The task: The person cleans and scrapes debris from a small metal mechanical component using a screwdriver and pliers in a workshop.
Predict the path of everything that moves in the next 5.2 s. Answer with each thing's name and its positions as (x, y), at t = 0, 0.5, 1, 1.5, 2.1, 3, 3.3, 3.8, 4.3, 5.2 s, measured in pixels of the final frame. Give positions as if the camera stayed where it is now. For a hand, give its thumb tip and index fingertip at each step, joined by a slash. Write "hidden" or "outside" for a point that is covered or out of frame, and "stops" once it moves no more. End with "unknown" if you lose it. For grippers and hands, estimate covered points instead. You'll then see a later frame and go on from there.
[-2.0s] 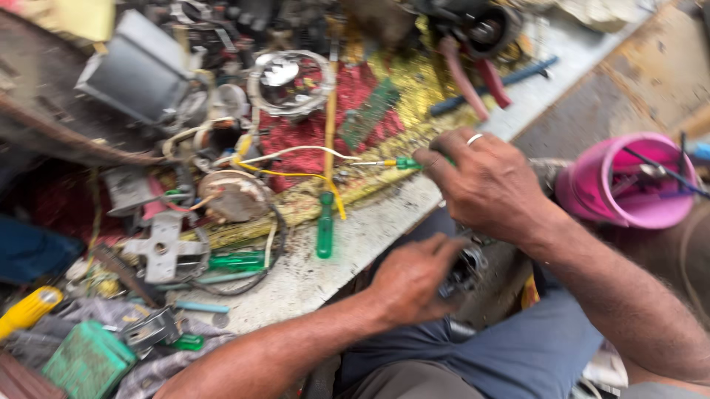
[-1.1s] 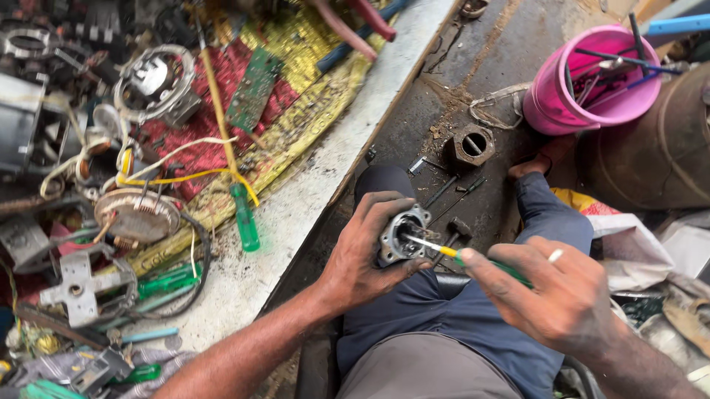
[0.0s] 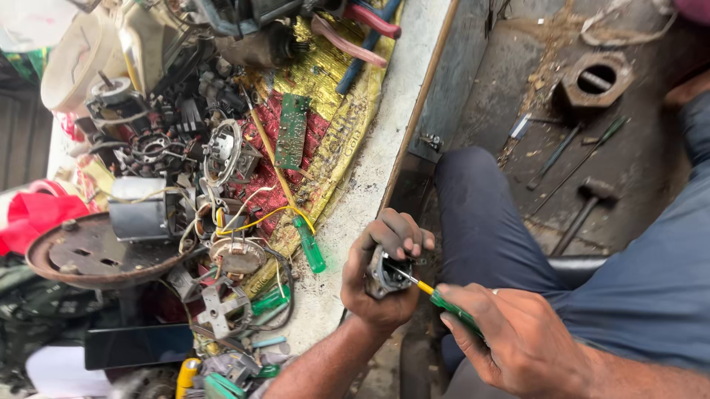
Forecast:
green screwdriver with yellow collar: (439, 297) (419, 284) (422, 289) (414, 288) (399, 282) (434, 307) (473, 280) (487, 271) (505, 231) (487, 242)
small metal housing: (389, 272) (390, 268) (391, 271) (385, 267) (369, 260) (356, 237) (367, 207) (364, 193) (366, 181) (366, 181)
left hand: (353, 249)/(392, 259) (361, 243)/(381, 253) (360, 245)/(380, 257) (359, 243)/(372, 258) (342, 238)/(356, 252) (305, 228)/(343, 198) (391, 217)/(353, 183) (383, 198)/(348, 168) (397, 190)/(349, 151) (486, 255)/(474, 232)
right hand: (444, 321)/(449, 292) (450, 332)/(430, 277) (450, 335)/(433, 280) (436, 326)/(425, 283) (420, 311)/(410, 276) (448, 329)/(441, 307) (477, 291)/(482, 272) (491, 282)/(496, 259) (514, 250)/(500, 212) (501, 249)/(486, 239)

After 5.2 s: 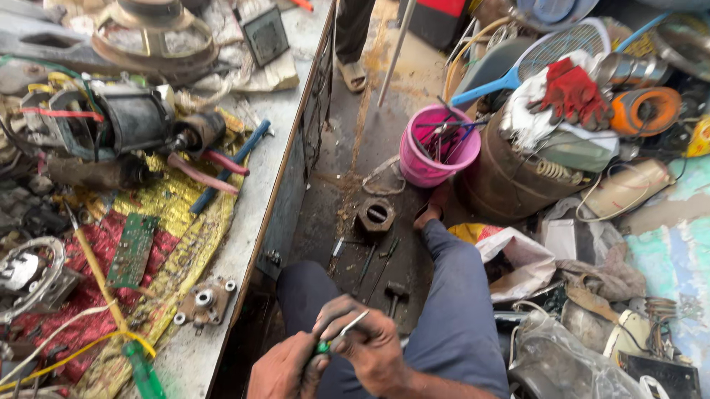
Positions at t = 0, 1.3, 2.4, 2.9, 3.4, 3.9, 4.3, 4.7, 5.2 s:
green screwdriver with yellow collar: (328, 344) (327, 351) (334, 344) (288, 339) (107, 382) (144, 365) (153, 360) (144, 354) (153, 335)
small metal housing: (206, 303) (206, 303) (206, 303) (206, 303) (206, 303) (208, 332) (208, 334) (208, 338) (208, 342)
left hand: (332, 358)/(320, 340) (330, 368)/(320, 342) (319, 361)/(321, 335) (278, 362)/(257, 330) (119, 381)/(92, 368) (166, 356)/(136, 344) (179, 349)/(149, 334) (175, 349)/(137, 335) (174, 339)/(149, 326)
right hand: (336, 344)/(325, 339) (351, 355)/(334, 338) (353, 341)/(351, 336) (326, 338)/(313, 333) (228, 326)/(213, 301) (225, 358)/(204, 321) (226, 358)/(201, 323) (231, 356)/(202, 326) (229, 359)/(202, 329)

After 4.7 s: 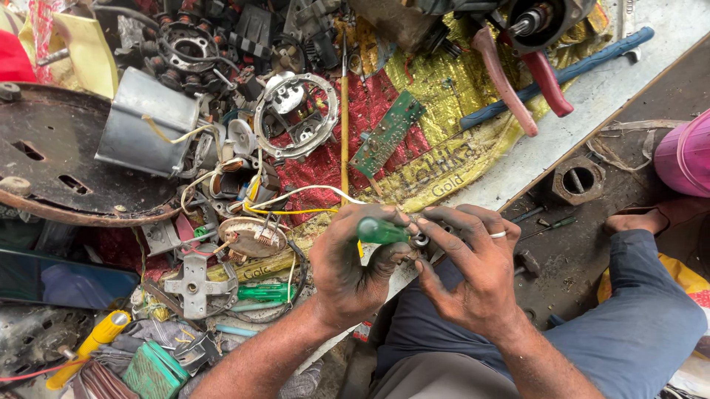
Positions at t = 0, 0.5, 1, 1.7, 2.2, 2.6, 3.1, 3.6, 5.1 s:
green screwdriver with yellow collar: (383, 233) (386, 209) (383, 193) (388, 194) (393, 196) (385, 194) (389, 185) (387, 178) (395, 164)
red and pink handled pliers: (517, 69) (517, 69) (517, 69) (517, 69) (517, 69) (517, 69) (505, 65) (509, 65) (596, 70)
left hand: (411, 248)/(389, 212) (407, 231)/(387, 196) (401, 214)/(383, 186) (409, 218)/(400, 196) (413, 222)/(401, 197) (406, 220)/(394, 195) (407, 214)/(396, 197) (409, 208)/(401, 193) (401, 197)/(394, 169)
right hand: (420, 264)/(421, 224) (413, 263)/(414, 223) (411, 260)/(413, 223) (413, 260)/(417, 222) (412, 259)/(418, 221) (414, 261)/(424, 215) (482, 89)/(551, 51) (488, 78)/(544, 71) (549, 128)/(547, 98)

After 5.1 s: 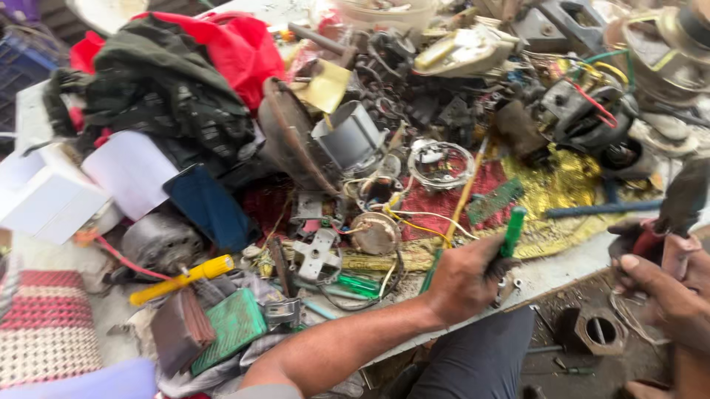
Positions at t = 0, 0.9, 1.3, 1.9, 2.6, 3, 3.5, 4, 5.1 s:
green screwdriver with yellow collar: (511, 236) (530, 273) (502, 271) (492, 259) (462, 244) (470, 250) (471, 249) (487, 260) (520, 271)
small metal housing: (505, 286) (505, 286) (505, 286) (505, 286) (552, 297) (579, 308) (574, 305) (520, 289) (514, 298)
red and pink handled pliers: (669, 231) (589, 251) (651, 247) (559, 246) stops
left hand: (508, 262)/(510, 239) (529, 283)/(530, 255) (513, 283)/(513, 262) (508, 272)/(508, 262) (483, 260)/(476, 244) (493, 267)/(484, 251) (493, 267)/(484, 251) (504, 274)/(501, 259) (517, 285)/(525, 260)
right hand: (628, 260)/(626, 241) (594, 271)/(586, 234) (638, 288)/(658, 249) (541, 273)/(571, 240) (528, 327)/(556, 293) (611, 337)/(573, 302) (608, 333)/(566, 301) (517, 326)/(519, 287) (517, 329)/(516, 297)

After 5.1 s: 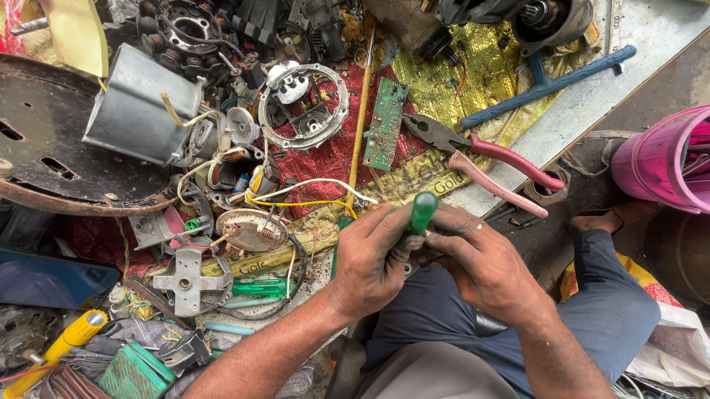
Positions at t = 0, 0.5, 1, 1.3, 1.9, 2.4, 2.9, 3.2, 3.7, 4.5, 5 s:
green screwdriver with yellow collar: (420, 216) (453, 225) (464, 222) (468, 260) (483, 284) (466, 308) (460, 299) (463, 296) (465, 295) (454, 271) (443, 246)
small metal housing: (419, 255) (420, 265) (407, 253) (421, 258) (424, 251) (422, 251) (419, 252) (419, 251) (419, 251) (412, 246) (416, 235)
left hand: (421, 234)/(423, 202) (419, 250)/(431, 221) (417, 253)/(404, 210) (413, 255)/(422, 215) (417, 259)/(421, 229) (417, 256)/(421, 232) (420, 256)/(419, 231) (418, 255)/(419, 229) (416, 252)/(418, 227) (432, 247)/(417, 213) (418, 236)/(428, 194)
right hand: (437, 261)/(427, 236) (434, 245)/(457, 196) (460, 224)/(521, 200) (454, 249)/(516, 252) (466, 270)/(538, 300) (441, 288)/(488, 336) (433, 284)/(468, 319) (438, 273)/(481, 308) (440, 287)/(477, 302) (429, 264)/(481, 279) (433, 243)/(472, 252)

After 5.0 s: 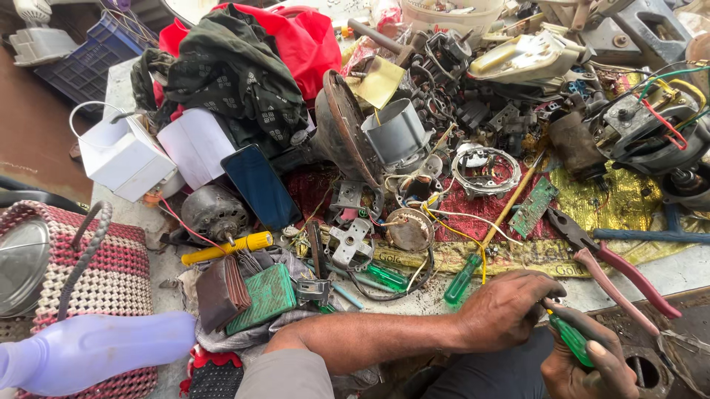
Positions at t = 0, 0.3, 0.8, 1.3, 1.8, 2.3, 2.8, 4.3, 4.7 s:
green screwdriver with yellow collar: (564, 330) (567, 331) (568, 336) (562, 334) (549, 341) (555, 337) (550, 328) (514, 266) (489, 242)
small metal housing: (549, 301) (549, 299) (545, 310) hidden hidden hidden hidden (534, 296) (527, 296)
red and pink handled pliers: (596, 255) (596, 255) (596, 255) (596, 255) (596, 255) (598, 267) (664, 398) (612, 272) (612, 269)
left hand: (534, 323)/(560, 289) (541, 312)/(573, 285) (547, 326)/(564, 299) (550, 338)/(570, 304) (539, 335)/(564, 315) (564, 340)/(570, 322) (557, 331)/(565, 315) (523, 281)/(536, 277) (485, 246)/(510, 253)
right hand: (551, 329)/(594, 339) (552, 327)/(596, 334) (554, 326)/(601, 341) (552, 327)/(594, 336) (534, 349)/(578, 347) (589, 297)/(617, 258) outside (591, 292)/(629, 265) (502, 334)/(566, 283)

